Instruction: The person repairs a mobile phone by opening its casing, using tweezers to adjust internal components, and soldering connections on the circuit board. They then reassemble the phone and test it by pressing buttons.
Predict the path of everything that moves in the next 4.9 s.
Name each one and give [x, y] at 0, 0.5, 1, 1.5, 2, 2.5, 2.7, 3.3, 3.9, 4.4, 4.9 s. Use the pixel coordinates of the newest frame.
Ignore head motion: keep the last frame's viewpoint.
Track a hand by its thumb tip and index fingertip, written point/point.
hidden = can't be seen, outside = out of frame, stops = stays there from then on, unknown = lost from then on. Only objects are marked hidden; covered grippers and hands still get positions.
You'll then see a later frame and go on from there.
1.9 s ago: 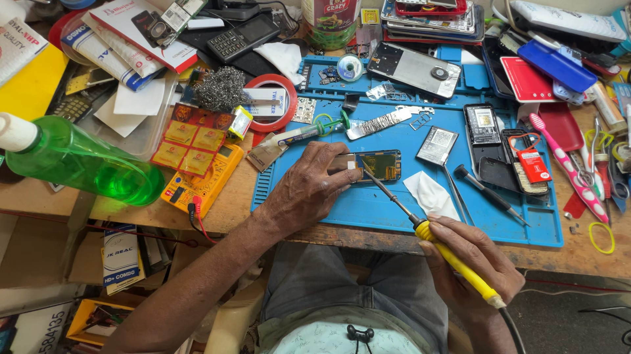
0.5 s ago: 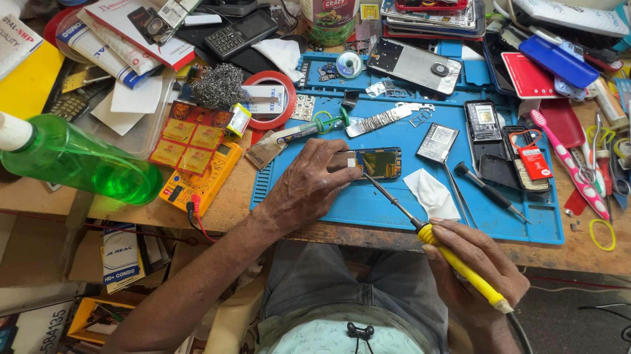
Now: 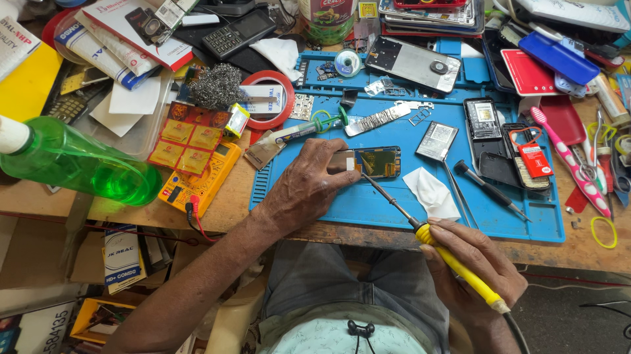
yellow-handled soldering iron: [435, 243] [432, 243] [433, 242] [434, 243] [431, 243] [430, 243] [430, 243] [433, 244] [571, 273] [622, 272] [620, 270]
left hand: [339, 183]/[357, 173] [339, 183]/[358, 174] [339, 184]/[357, 174] [339, 185]/[357, 175] [341, 183]/[359, 174] [339, 183]/[359, 173] [339, 182]/[358, 172] [343, 184]/[359, 173] [346, 184]/[353, 158] [346, 184]/[350, 153] [339, 185]/[344, 150]
right hand: [424, 243]/[435, 226] [420, 244]/[432, 227] [423, 243]/[434, 226] [423, 244]/[434, 228] [419, 244]/[431, 228] [418, 245]/[430, 227] [419, 245]/[431, 228] [424, 246]/[437, 230] [575, 286]/[577, 274] [608, 281]/[603, 274] [607, 282]/[600, 276]

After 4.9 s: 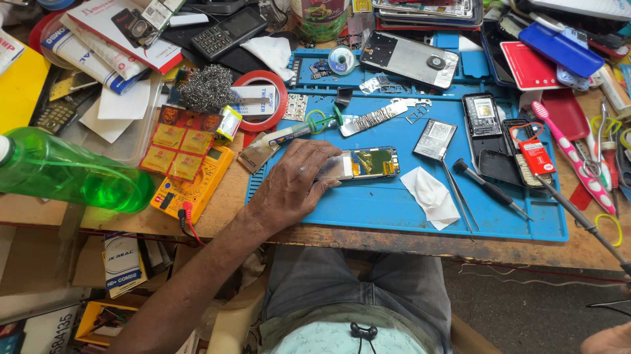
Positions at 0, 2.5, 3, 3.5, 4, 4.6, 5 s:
yellow-handled soldering iron: [623, 265] hidden hidden [599, 265] [486, 270] [447, 255] [445, 255]
left hand: [335, 185]/[338, 150] [340, 193]/[349, 161] [340, 192]/[353, 173] [335, 193]/[355, 186] stops

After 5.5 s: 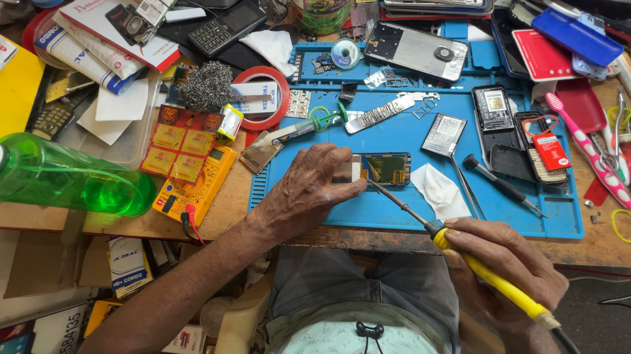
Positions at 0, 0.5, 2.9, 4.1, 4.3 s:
opened phone with circuit board and screen: [372, 168] [372, 168] [344, 170] [450, 163] [423, 153]
left hand: [337, 188]/[362, 183] [338, 188]/[363, 183] [324, 189]/[328, 151] [424, 195]/[430, 149] [398, 181]/[397, 134]

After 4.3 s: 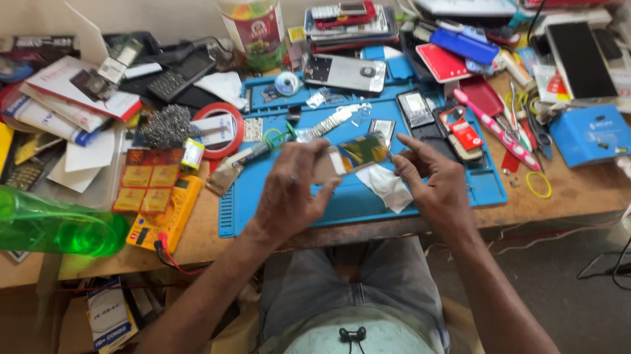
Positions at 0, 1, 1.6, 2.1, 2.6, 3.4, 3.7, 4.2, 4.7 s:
opened phone with circuit board and screen: [349, 157] [317, 173] [318, 174] [317, 179] [319, 178] [320, 177] [319, 176] [324, 169] [316, 164]
white tissue: [385, 187] [310, 188] [310, 189] [387, 184] [391, 179] stops
phone battery: [381, 131] [381, 131] [381, 131] [381, 131] [381, 131] [381, 131] [381, 131] [381, 131] [366, 145]
left hand: [337, 183]/[325, 145] [306, 200]/[303, 165] [307, 200]/[303, 166] [310, 205]/[294, 163] [296, 202]/[288, 165] [314, 187]/[300, 150] [314, 188]/[301, 151] [335, 178]/[324, 143] [319, 175]/[314, 159]
right hand: [395, 169]/[395, 145] [334, 202]/[321, 177] [339, 203]/[322, 181] [415, 182]/[404, 160] [367, 201]/[355, 181] [349, 198]/[336, 174] [351, 203]/[330, 180] [352, 220]/[334, 205] [364, 165]/[368, 135]

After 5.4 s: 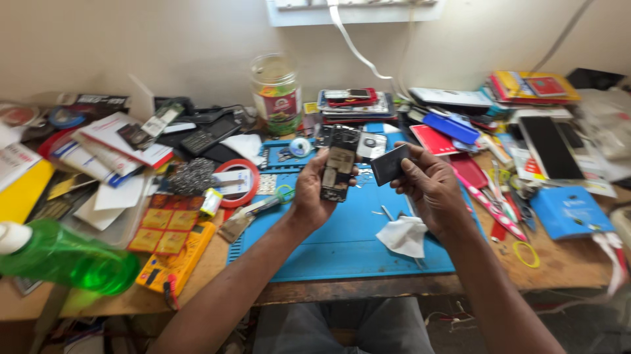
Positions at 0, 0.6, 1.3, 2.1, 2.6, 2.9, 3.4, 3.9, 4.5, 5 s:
opened phone with circuit board and screen: [339, 163] [335, 155] [326, 152] [336, 132] [347, 129] [344, 137] [343, 147] [345, 142] stops
phone battery: [390, 165] [337, 168] hidden hidden hidden hidden hidden hidden hidden hidden
left hand: [324, 150]/[344, 149] [320, 149]/[337, 150] [302, 147]/[323, 145] [338, 146]/[337, 139] [348, 146]/[347, 136] [347, 151]/[346, 145] stops
right hand: [406, 161]/[396, 147] [347, 165]/[347, 148] [328, 178]/[328, 152] [348, 149]/[339, 141] [357, 147]/[349, 139] [353, 152]/[347, 149] [353, 161]/[346, 159] [354, 156]/[348, 155] stops

